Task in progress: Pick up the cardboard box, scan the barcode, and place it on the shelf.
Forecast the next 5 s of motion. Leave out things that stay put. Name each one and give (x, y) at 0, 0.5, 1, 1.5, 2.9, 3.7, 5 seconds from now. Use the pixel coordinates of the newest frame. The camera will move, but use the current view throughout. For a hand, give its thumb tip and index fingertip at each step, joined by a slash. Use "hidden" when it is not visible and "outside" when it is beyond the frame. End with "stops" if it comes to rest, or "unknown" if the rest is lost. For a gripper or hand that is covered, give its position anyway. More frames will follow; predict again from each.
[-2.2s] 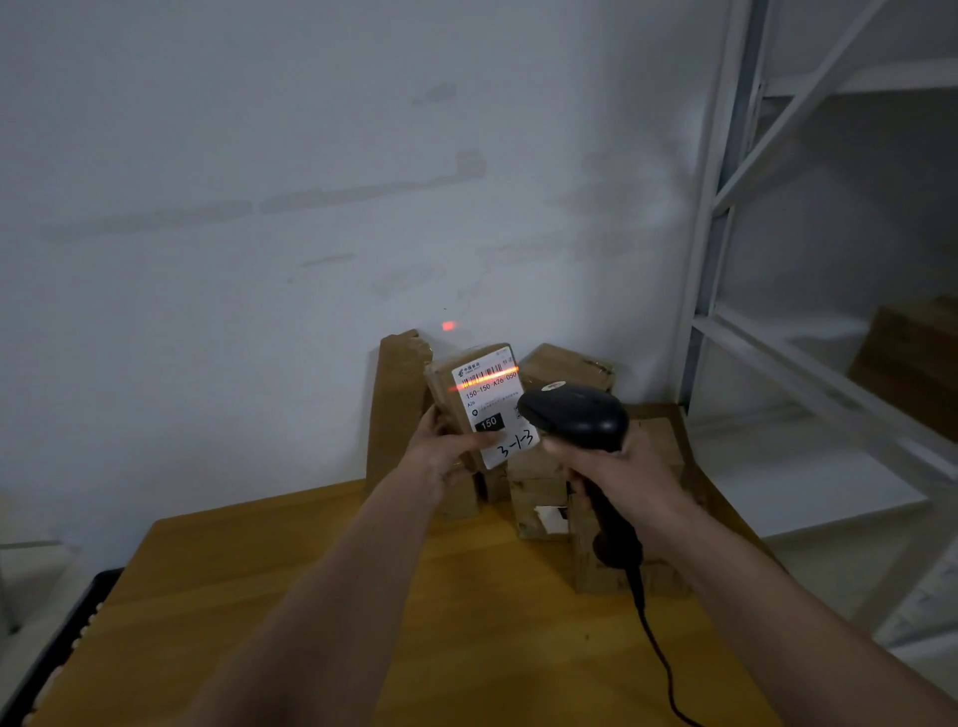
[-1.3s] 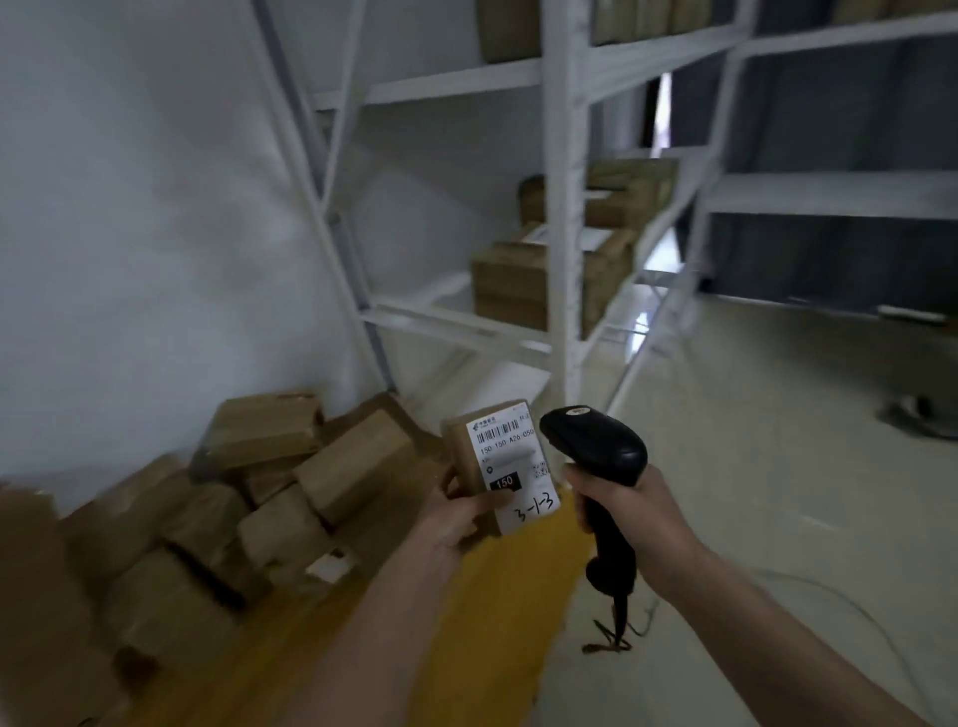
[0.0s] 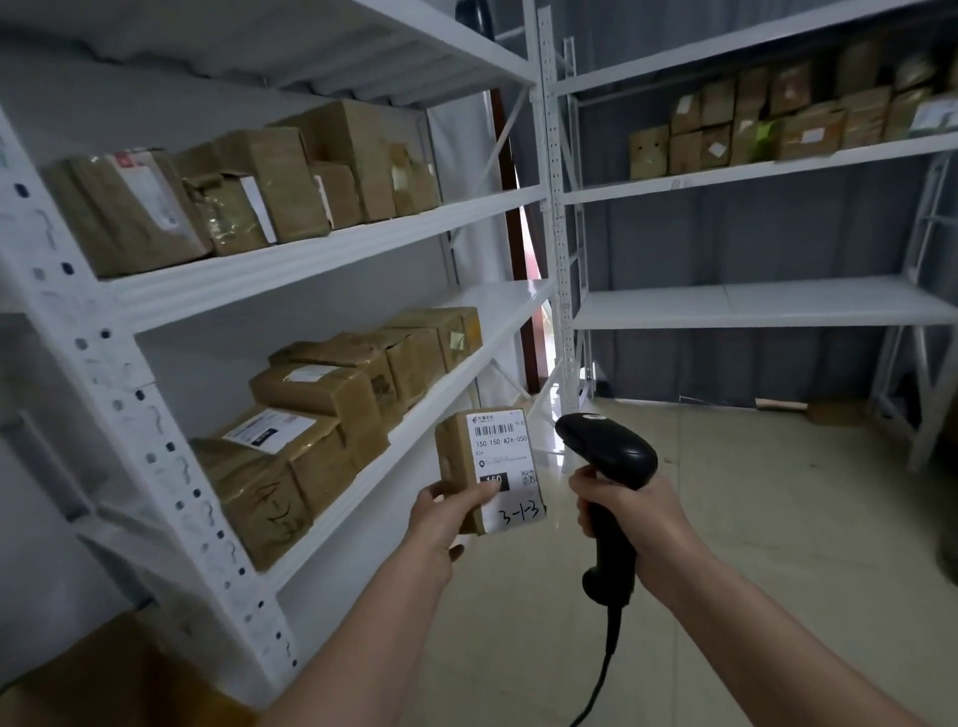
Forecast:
black corded barcode scanner: (611, 474) (562, 309) (533, 233) (510, 170) (460, 268) (251, 558) outside
small cardboard box with label marked 3-1-3: (491, 471) (500, 316) (495, 217) (476, 149) (469, 174) hidden hidden
left hand: (502, 482)/(471, 483) (493, 314)/(465, 317) (491, 217)/(465, 214) (488, 154)/(452, 129) (413, 303)/(429, 294) outside outside
right hand: (569, 492)/(578, 487) (535, 328)/(536, 322) (510, 242)/(513, 225) (495, 172)/(492, 166) (452, 279)/(444, 276) (228, 617)/(226, 607) outside

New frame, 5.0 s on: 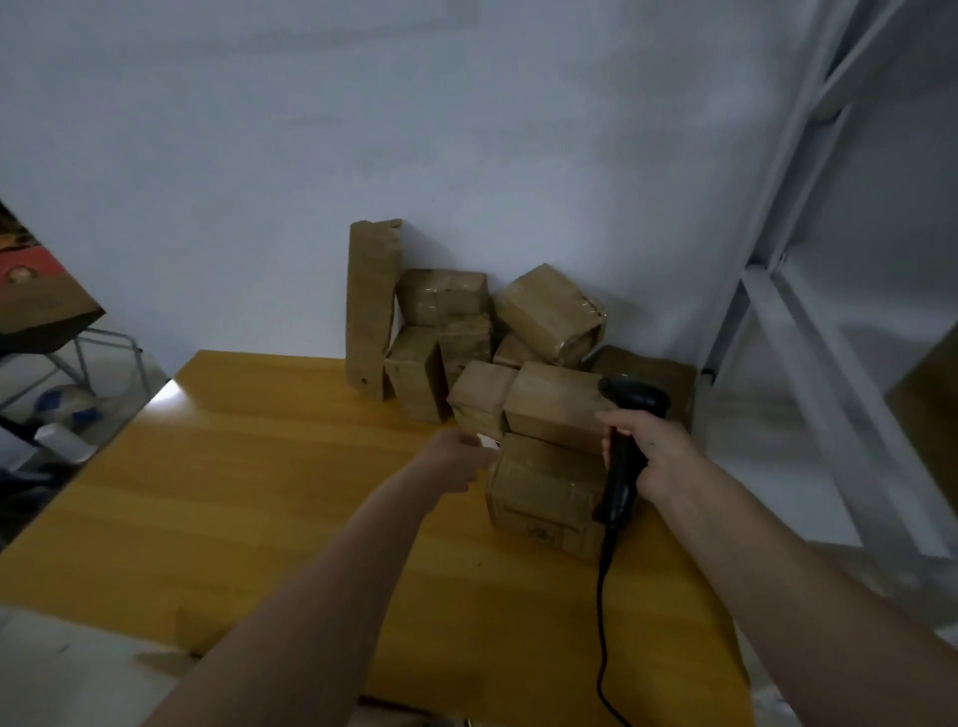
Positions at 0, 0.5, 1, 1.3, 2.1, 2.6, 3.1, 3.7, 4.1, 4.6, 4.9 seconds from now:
black corded barcode scanner: (630, 420) (642, 406) (653, 403) (678, 450) (660, 481) (647, 452) (613, 465) (509, 413) (338, 537) (290, 629) outside
cardboard box with blue-and-white label marked 4-1: (557, 405) (557, 405) (574, 401) (568, 417) (558, 455) (564, 459) (556, 456) (465, 341) (371, 372) (372, 394) (496, 487)
left hand: (496, 449)/(476, 444) (495, 399)/(482, 375) (524, 383)/(521, 377) (505, 414)/(505, 375) (512, 406)/(480, 371) (527, 463)/(505, 440) (550, 463)/(546, 469) (444, 407)/(437, 355) (335, 467)/(340, 383) (317, 510)/(333, 402) (417, 633)/(446, 469)
right hand: (589, 422)/(596, 422) (602, 394)/(630, 406) (612, 390)/(636, 398) (642, 418)/(657, 437) (621, 459)/(641, 469) (600, 434)/(619, 443) (568, 452)/(586, 450) (463, 409)/(470, 415) (283, 524)/(296, 547) (218, 612)/(246, 592) outside

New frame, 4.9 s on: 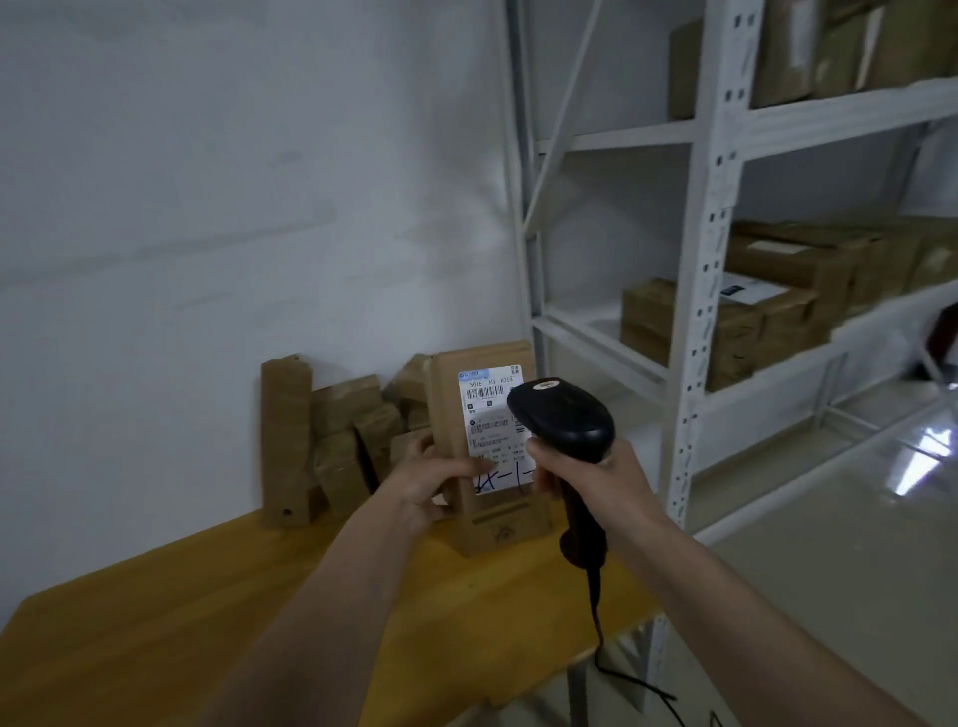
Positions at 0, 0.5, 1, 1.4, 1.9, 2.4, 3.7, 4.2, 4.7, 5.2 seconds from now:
black corded barcode scanner: (569, 441) (943, 408) outside outside outside outside outside outside outside outside
cardboard box with blue-and-white label marked 4-1: (485, 426) (749, 395) outside outside outside outside outside outside outside hidden
left hand: (497, 475)/(454, 432) (782, 439)/(696, 394) outside/(921, 384) outside outside outside outside outside outside (867, 320)/(855, 320)
right hand: (526, 450)/(530, 446) (881, 400)/(886, 412) outside outside outside outside outside outside outside outside

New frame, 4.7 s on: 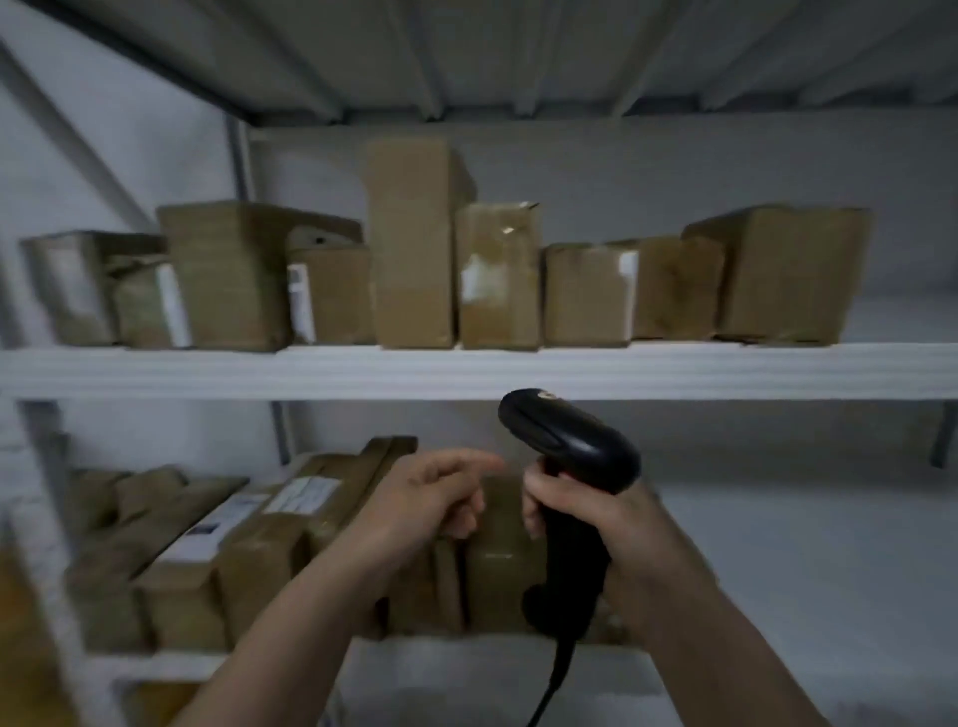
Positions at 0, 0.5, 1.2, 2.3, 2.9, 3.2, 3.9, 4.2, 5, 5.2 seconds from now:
black corded barcode scanner: (575, 471) (165, 603) outside outside (72, 528) (67, 543) outside outside outside outside
long taped cardboard box with red print and white label: hidden hidden (33, 563) (33, 563) (54, 553) (68, 560) outside outside outside outside
left hand: (472, 477)/(504, 472) (63, 661)/(83, 650) outside outside (60, 550)/(47, 529) (71, 568)/(57, 541) outside outside outside outside
right hand: (514, 490)/(525, 490) (91, 656)/(112, 643) outside outside (50, 527)/(59, 531) (45, 540)/(59, 546) outside outside outside outside

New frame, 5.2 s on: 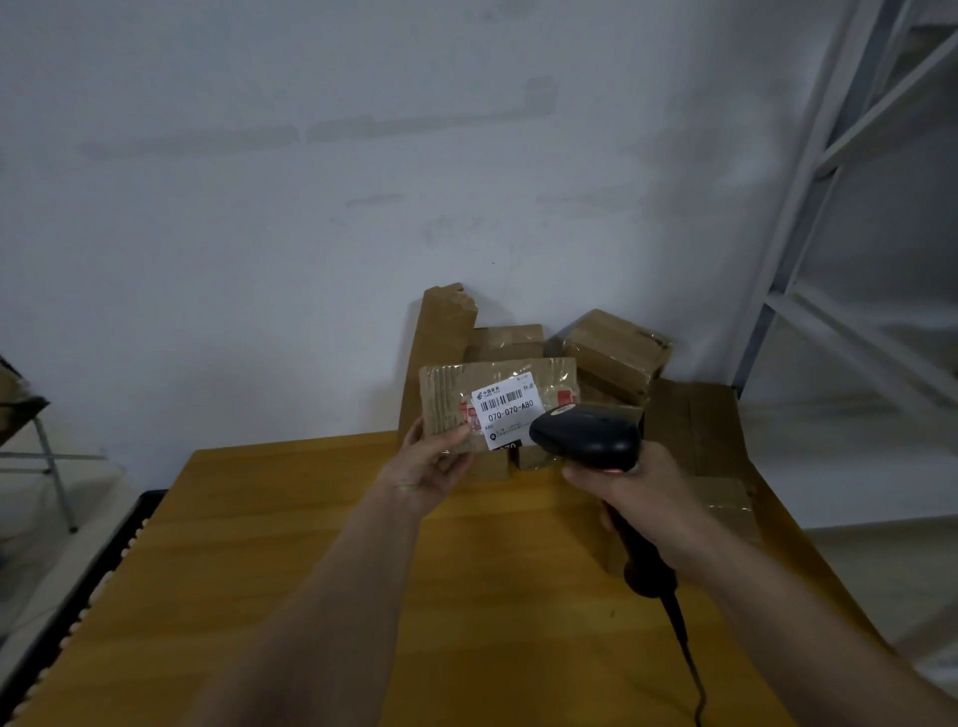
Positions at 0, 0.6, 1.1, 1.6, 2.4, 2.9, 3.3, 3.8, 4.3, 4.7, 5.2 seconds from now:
black corded barcode scanner: (599, 459) (601, 449) (671, 476) outside hidden hidden hidden hidden hidden hidden outside
long taped cardboard box with red print and white label: (498, 405) (496, 399) (570, 406) (900, 529) hidden hidden outside outside hidden hidden outside
left hand: (472, 436)/(448, 416) (469, 431)/(444, 414) (538, 427)/(521, 401) (855, 548)/(767, 468) unknown
right hand: (560, 471)/(564, 463) (563, 464)/(567, 429) (623, 470)/(640, 454) outside unknown

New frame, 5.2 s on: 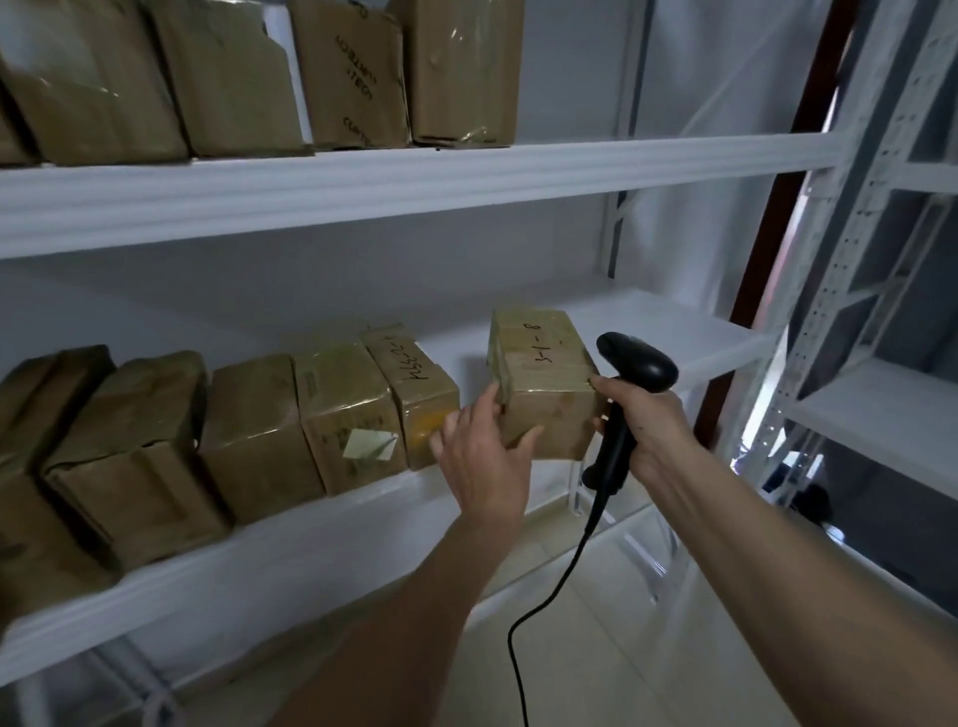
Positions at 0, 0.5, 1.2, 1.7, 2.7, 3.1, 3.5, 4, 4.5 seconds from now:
black corded barcode scanner: (632, 384) (555, 365) (513, 357) (280, 557) hidden hidden hidden outside outside
long taped cardboard box with red print and white label: (542, 382) (486, 376) (488, 390) (488, 390) hidden hidden hidden hidden hidden
left hand: (539, 423)/(495, 380) (492, 404)/(460, 372) (409, 393)/(411, 374) outside unknown
right hand: (591, 380)/(599, 382) (526, 367)/(531, 370) (482, 374)/(487, 361) (232, 619)/(236, 609) unknown

